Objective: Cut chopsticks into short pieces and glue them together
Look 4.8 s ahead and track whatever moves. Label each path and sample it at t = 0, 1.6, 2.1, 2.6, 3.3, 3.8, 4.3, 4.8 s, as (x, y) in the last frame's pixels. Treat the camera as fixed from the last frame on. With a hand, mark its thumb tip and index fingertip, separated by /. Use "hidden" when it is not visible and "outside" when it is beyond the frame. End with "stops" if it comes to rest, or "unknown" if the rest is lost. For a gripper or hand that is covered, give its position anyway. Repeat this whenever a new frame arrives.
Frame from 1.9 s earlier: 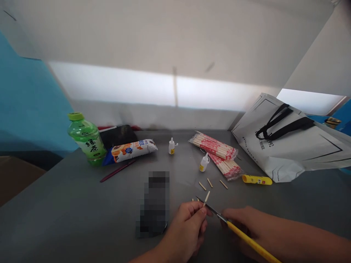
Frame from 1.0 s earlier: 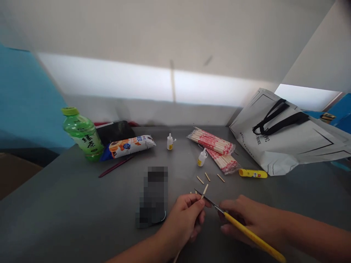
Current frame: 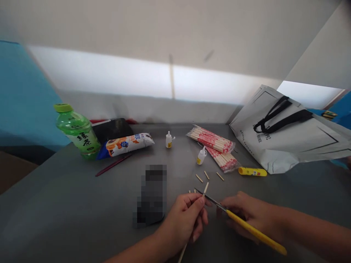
long wooden chopstick: (194, 221) (193, 219) (192, 220) (199, 206) (200, 200) stops
left hand: (208, 198)/(210, 207) (208, 196)/(210, 214) (207, 195)/(206, 212) (207, 201)/(207, 213) (203, 201)/(207, 217) (205, 199)/(208, 213) (204, 200)/(207, 210) (205, 200)/(208, 207)

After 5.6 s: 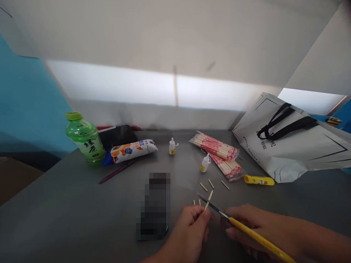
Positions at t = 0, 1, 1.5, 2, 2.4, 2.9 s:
left hand: (211, 208)/(213, 217) (213, 206)/(213, 214) (211, 206)/(214, 215) (214, 210)/(217, 225) (212, 210)/(213, 229) (212, 209)/(213, 231)
right hand: (227, 238)/(228, 236) (229, 240)/(229, 238) (232, 248)/(234, 241) (232, 246)/(233, 239) (240, 240)/(247, 239) (237, 241)/(246, 239)

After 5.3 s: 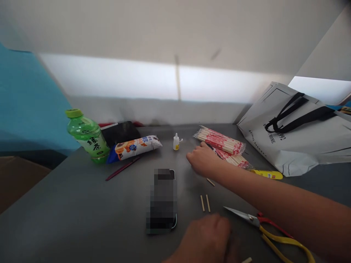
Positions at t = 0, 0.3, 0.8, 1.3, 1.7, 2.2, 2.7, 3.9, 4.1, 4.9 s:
long wooden chopstick: (247, 260) hidden hidden hidden hidden hidden hidden hidden hidden (214, 204)
short chopstick piece: hidden (217, 191) (218, 200) (210, 203) (210, 203) (211, 203) (217, 184) hidden hidden hidden
short chopstick piece: (208, 203) (208, 203) (214, 197) (214, 199) (214, 199) (215, 199) (215, 199) (216, 197) (216, 197) (228, 190)
short chopstick piece: (202, 203) (206, 202) (211, 199) (211, 202) (211, 201) (211, 201) (211, 201) (212, 198) stops
left hand: (233, 241)/(230, 237) (212, 221)/(208, 198) (208, 215)/(210, 193) (206, 214)/(214, 201) (205, 214)/(214, 201) (206, 212)/(213, 201) (206, 211)/(212, 202) (224, 244)/(219, 258) (226, 243)/(221, 256) (220, 207)/(221, 218)
right hand: (186, 170)/(185, 163) (218, 191)/(214, 192) (223, 211)/(215, 198) (217, 212)/(210, 202) (216, 211)/(209, 205) (217, 208)/(210, 204) (222, 188)/(213, 185) (217, 211)/(205, 194) (220, 215)/(206, 194) (223, 198)/(212, 191)

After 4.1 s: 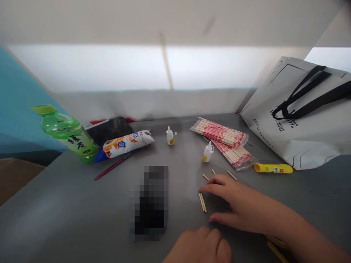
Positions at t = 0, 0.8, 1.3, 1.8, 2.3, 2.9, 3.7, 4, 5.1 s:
long wooden chopstick: hidden (206, 206) (195, 197) (200, 222) (206, 222) (207, 221) (211, 227) (217, 230) (224, 231)
short chopstick piece: (204, 202) (214, 190) (205, 192) (204, 189) (206, 189) (207, 188) (206, 196) (206, 201) (207, 207)
left hand: (222, 247)/(216, 262) (212, 210)/(214, 222) (199, 194)/(202, 201) (202, 194)/(209, 201) (207, 197)/(213, 209) (208, 197)/(215, 206) (211, 203)/(220, 209) (213, 204)/(221, 219) (215, 213)/(225, 220)
right hand: (214, 218)/(199, 193) (217, 200)/(205, 190) (206, 203)/(204, 186) (204, 202)/(202, 181) (206, 205)/(204, 181) (207, 204)/(203, 181) (209, 223)/(201, 189) (213, 234)/(199, 190) (218, 238)/(201, 202)

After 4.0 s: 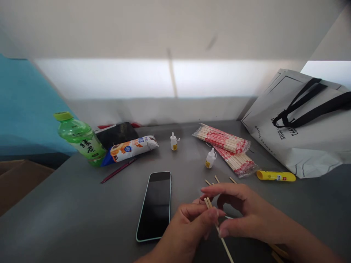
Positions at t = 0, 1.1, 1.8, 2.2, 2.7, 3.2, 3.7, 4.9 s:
long wooden chopstick: (221, 235) (228, 236) (227, 233) (240, 233) (220, 205) (220, 201) (227, 214) (233, 204)
short chopstick piece: (210, 206) (211, 212) (213, 212) (210, 209) (204, 198) (207, 198) (216, 218) (219, 217)
left hand: (217, 209)/(225, 225) (219, 218)/(229, 226) (220, 220)/(229, 222) (217, 210)/(223, 216) (209, 198)/(212, 196) (208, 195)/(213, 198) (222, 219)/(228, 227) (227, 213)/(224, 222)
right hand: (218, 239)/(204, 195) (223, 243)/(206, 207) (230, 262)/(210, 208) (224, 232)/(209, 200) (215, 208)/(207, 205) (215, 201)/(210, 204) (227, 222)/(221, 224) (229, 217)/(221, 219)

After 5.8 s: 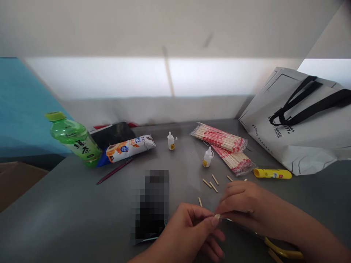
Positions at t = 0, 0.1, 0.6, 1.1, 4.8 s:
long wooden chopstick: (228, 202) (229, 203) (228, 201) (228, 200) (228, 193)
short chopstick piece: (216, 218) (216, 219) (215, 217) (215, 216) (213, 211)
left hand: (226, 216)/(224, 229) (225, 215)/(224, 228) (224, 214)/(222, 225) (225, 215)/(223, 228) (219, 212)/(222, 222)

